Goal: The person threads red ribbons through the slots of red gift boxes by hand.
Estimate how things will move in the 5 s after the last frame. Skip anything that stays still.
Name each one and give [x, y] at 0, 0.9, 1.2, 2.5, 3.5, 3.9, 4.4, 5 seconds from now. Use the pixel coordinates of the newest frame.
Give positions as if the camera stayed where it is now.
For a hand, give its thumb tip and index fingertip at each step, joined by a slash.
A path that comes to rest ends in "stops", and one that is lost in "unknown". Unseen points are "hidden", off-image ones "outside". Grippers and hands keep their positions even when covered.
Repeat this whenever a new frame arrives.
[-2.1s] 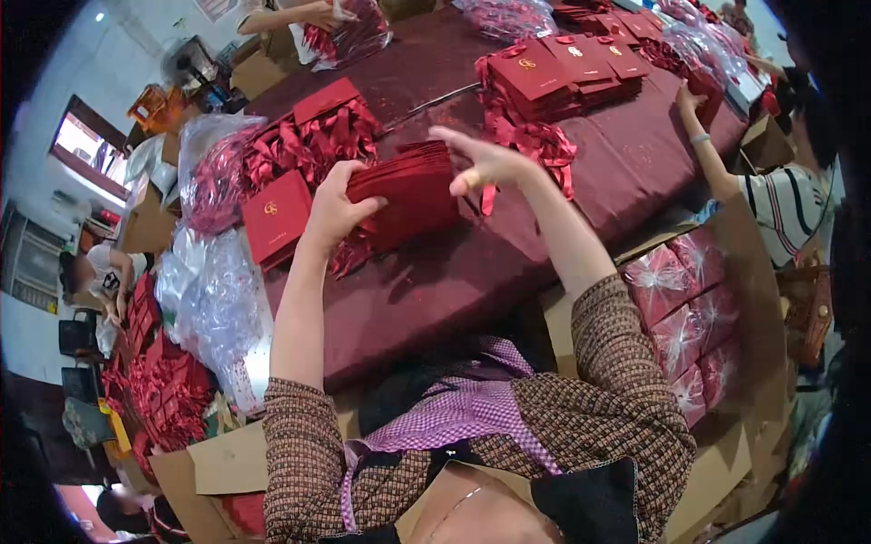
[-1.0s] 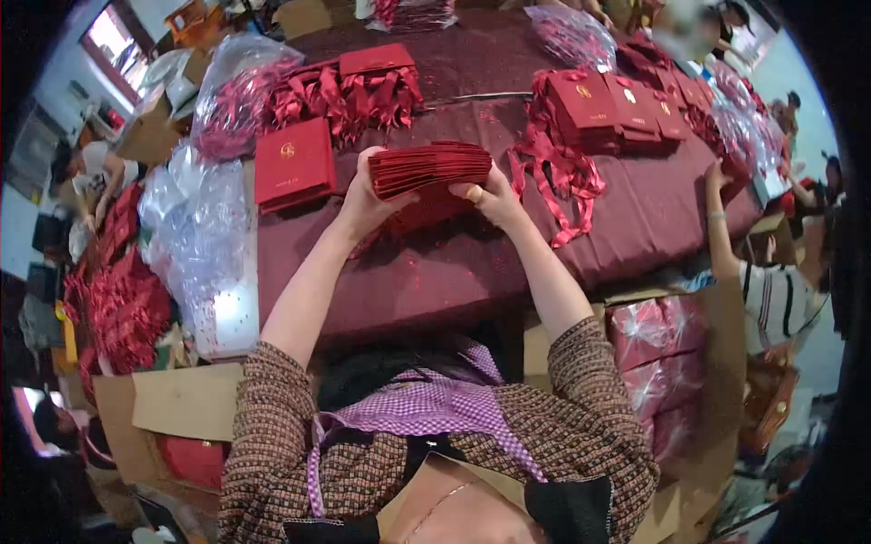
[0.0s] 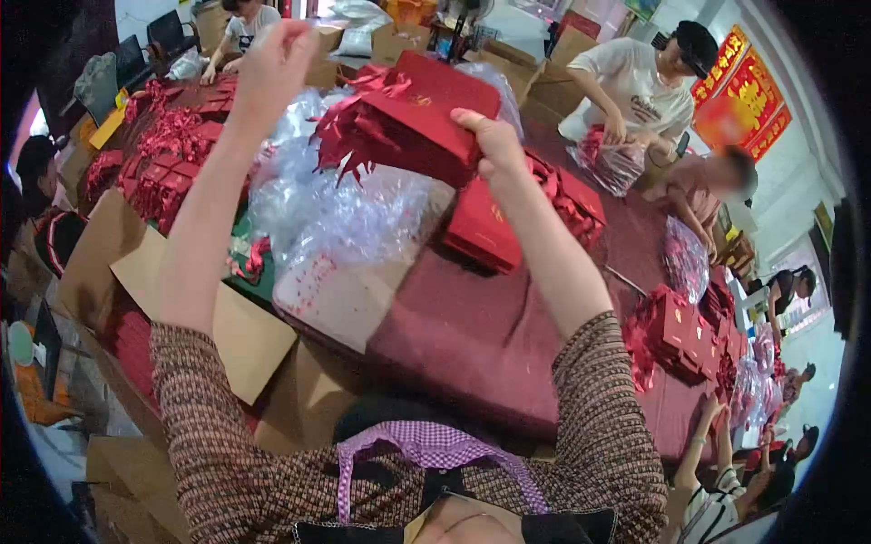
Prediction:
stack of red gift bags with ribbons: [425, 116] [410, 181] [409, 185] [396, 170] stops
small stack of flat red gift bags: hidden hidden hidden hidden [501, 220] [557, 317] [521, 348] [502, 313]
red gift bag with gold logo: hidden hidden hidden hidden hidden hidden [511, 342] [491, 330]
left hand: [310, 35]/[306, 28] [417, 180]/[420, 161] [419, 186]/[417, 165] [493, 209]/[465, 206] [486, 201]/[463, 193] [479, 277]/[482, 272] [489, 333]/[486, 305] [469, 314]/[462, 297]
right hand: [455, 112]/[453, 109] [421, 173]/[419, 172] [432, 170]/[432, 176] [542, 259]/[533, 254] [520, 241]/[550, 225] [547, 348]/[565, 320] [497, 394]/[516, 363] [593, 384]/[596, 375]

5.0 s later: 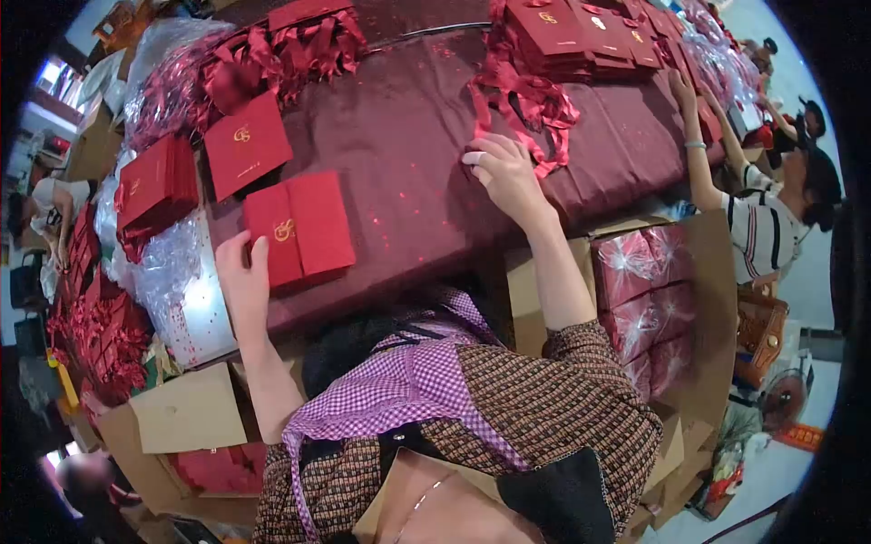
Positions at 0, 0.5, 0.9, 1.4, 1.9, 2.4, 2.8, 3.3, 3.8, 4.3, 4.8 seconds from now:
red gift bag with gold logo: [302, 226] [313, 224] [327, 232] [324, 241] [323, 246] [326, 249] [330, 247] [330, 241] [338, 240] [350, 246] [350, 239]
red satin ribbon: [482, 129] [444, 190] [450, 199] [445, 210] [421, 212] [413, 215] [415, 218] [421, 213] [428, 214] [451, 202] [373, 204]
left hand: [260, 241]/[246, 233] [278, 225]/[257, 218] [287, 228]/[281, 221] [283, 233]/[282, 230] [286, 239]/[284, 228] [288, 242]/[286, 234] [294, 248]/[289, 241] [298, 245]/[289, 232] [297, 241]/[295, 224] [300, 228]/[299, 226] [224, 234]/[220, 225]
right hand: [477, 170]/[469, 158] [354, 205]/[348, 190] [354, 212]/[351, 204] [343, 222]/[338, 213] [313, 224]/[313, 218] [310, 227]/[310, 222] [310, 232]/[313, 226] [312, 224]/[314, 221] [318, 224]/[320, 218] [312, 215]/[298, 215] [334, 182]/[329, 180]

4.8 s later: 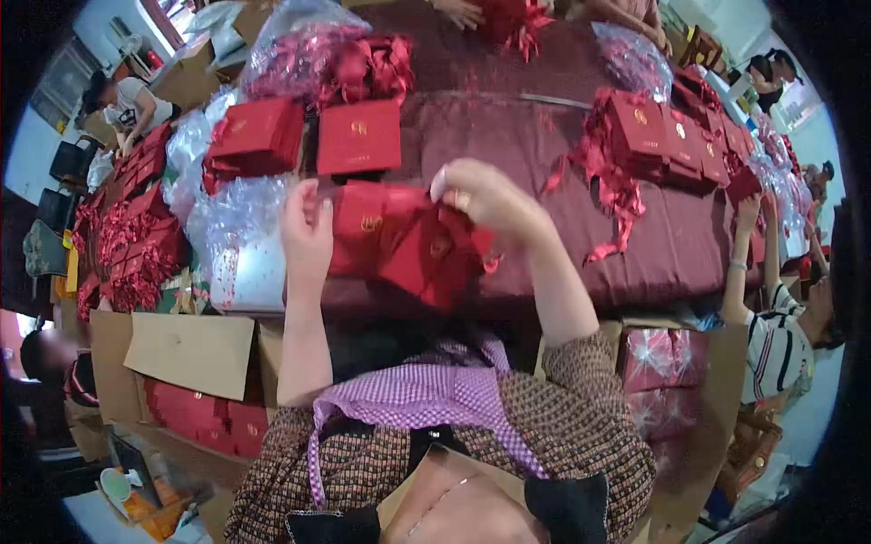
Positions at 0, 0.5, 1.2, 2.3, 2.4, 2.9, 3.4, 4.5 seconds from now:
red gift bag with gold logo: [435, 252] [427, 238] [423, 223] [451, 242] [449, 239] [444, 220] [449, 214] [448, 212]
red satin ribbon: [470, 228] [436, 212] [437, 206] [475, 226] [493, 221] [454, 200] [453, 193] [448, 198]
left hand: [328, 201]/[327, 193] [386, 230]/[378, 231] [376, 218]/[371, 222] [402, 233]/[397, 239] [401, 231]/[396, 236] [406, 238]/[408, 224] [408, 238]/[411, 223] [410, 251]/[416, 235]
right hand: [444, 198]/[440, 195] [454, 188]/[450, 169] [494, 243]/[479, 231] [568, 285]/[544, 277] [597, 280]/[571, 269] [462, 240]/[463, 232] [445, 241]/[450, 235] [435, 245]/[439, 242]

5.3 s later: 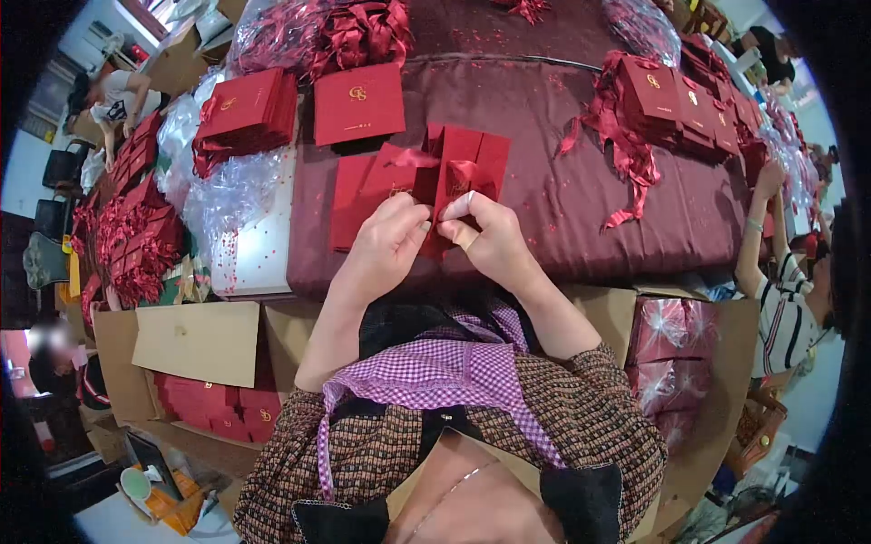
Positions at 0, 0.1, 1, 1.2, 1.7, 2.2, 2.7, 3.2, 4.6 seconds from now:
red gift bag with gold logo: [465, 180] [464, 180] [421, 220] [416, 222] [444, 225] [470, 288] [418, 200] [419, 200] [434, 212]
red satin ribbon: [460, 170] [461, 171] [416, 246] [421, 268] [433, 258] [435, 243] [359, 241] [382, 240] hidden
red satin ribbon: hidden hidden hidden hidden hidden hidden [581, 128] [583, 142] [529, 210]
left hand: [424, 223]/[423, 215] [423, 223]/[422, 215] [359, 197]/[362, 178] [433, 204]/[443, 185] [394, 189]/[397, 182] [432, 270]/[433, 225] [356, 179]/[360, 180] [366, 183]/[353, 181] [396, 193]/[392, 178]
right hand: [442, 225]/[451, 217] [442, 228]/[450, 217] [460, 260]/[462, 253] [454, 263]/[453, 255] [461, 253]/[465, 246] [477, 229]/[452, 230] [561, 157]/[552, 142] [580, 150]/[573, 136] [426, 193]/[430, 181]

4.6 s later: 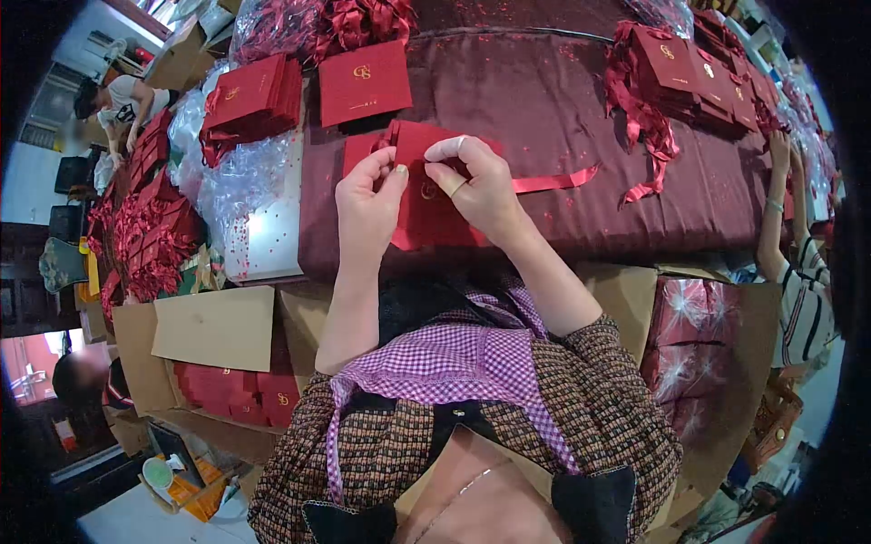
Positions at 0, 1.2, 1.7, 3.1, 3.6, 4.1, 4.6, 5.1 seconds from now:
red gift bag with gold logo: [442, 186] [456, 194] [472, 197] [490, 209] [504, 239] [507, 227] [488, 212] [484, 201]
red satin ribbon: [542, 182] [570, 187] [577, 199] [592, 205] [600, 212] [527, 225] [499, 184] [487, 174]
left hand: [402, 168]/[397, 153] [420, 166]/[415, 155] [420, 173]/[415, 157] [435, 187]/[446, 170] [444, 200]/[447, 200] [368, 156]/[359, 134] [413, 195]/[427, 187] [437, 194]/[429, 187]
right hand: [433, 167]/[436, 154] [444, 163]/[451, 160] [444, 178]/[446, 171] [472, 186]/[479, 176] [482, 201]/[472, 188] [504, 165]/[497, 159] [487, 147]/[479, 147] [473, 137]/[465, 137]

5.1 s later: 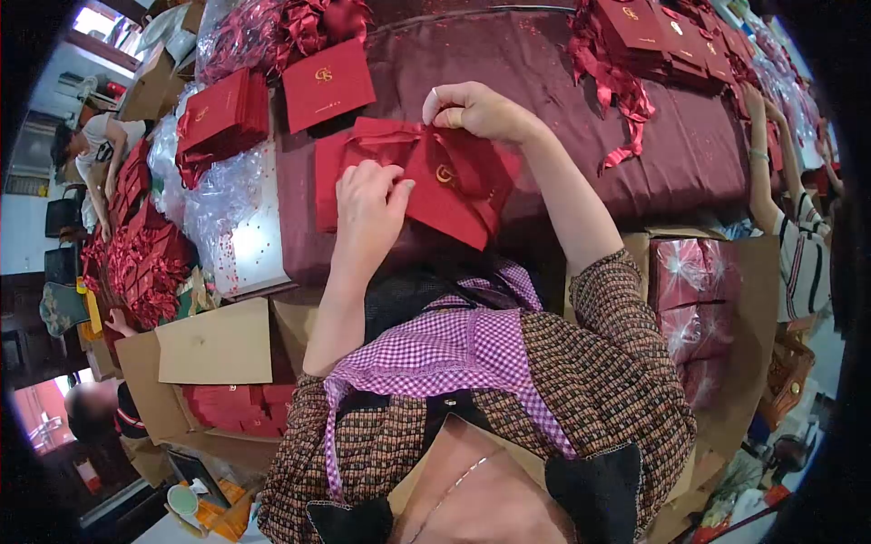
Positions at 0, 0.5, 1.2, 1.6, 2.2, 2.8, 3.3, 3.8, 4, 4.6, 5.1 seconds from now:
red gift bag with gold logo: [456, 184] [441, 161] [450, 160] [453, 158] [455, 156] [452, 155] [441, 148] [449, 148] [463, 149] [471, 193] [495, 246]
red satin ribbon: [456, 156] [444, 155] [441, 143] [441, 136] [442, 135] [427, 139] [427, 133] [436, 135] [446, 133] [434, 166] [422, 199]
left hand: [407, 183]/[398, 177] [389, 164]/[382, 166] [400, 179]/[395, 160] [404, 181]/[398, 164] [405, 182]/[406, 167] [410, 187]/[411, 172] [401, 181]/[397, 167] [413, 186]/[415, 171] [421, 185]/[424, 170] [425, 208]/[429, 197] [428, 242]/[433, 242]
right hand: [436, 122]/[429, 122] [509, 215]/[484, 210] [454, 188]/[453, 173] [429, 180]/[434, 170] [429, 178]/[432, 174] [425, 178]/[432, 171] [428, 179]/[431, 168] [436, 182]/[440, 177] [442, 176]/[448, 173] [462, 207]/[452, 175] [454, 253]/[466, 239]

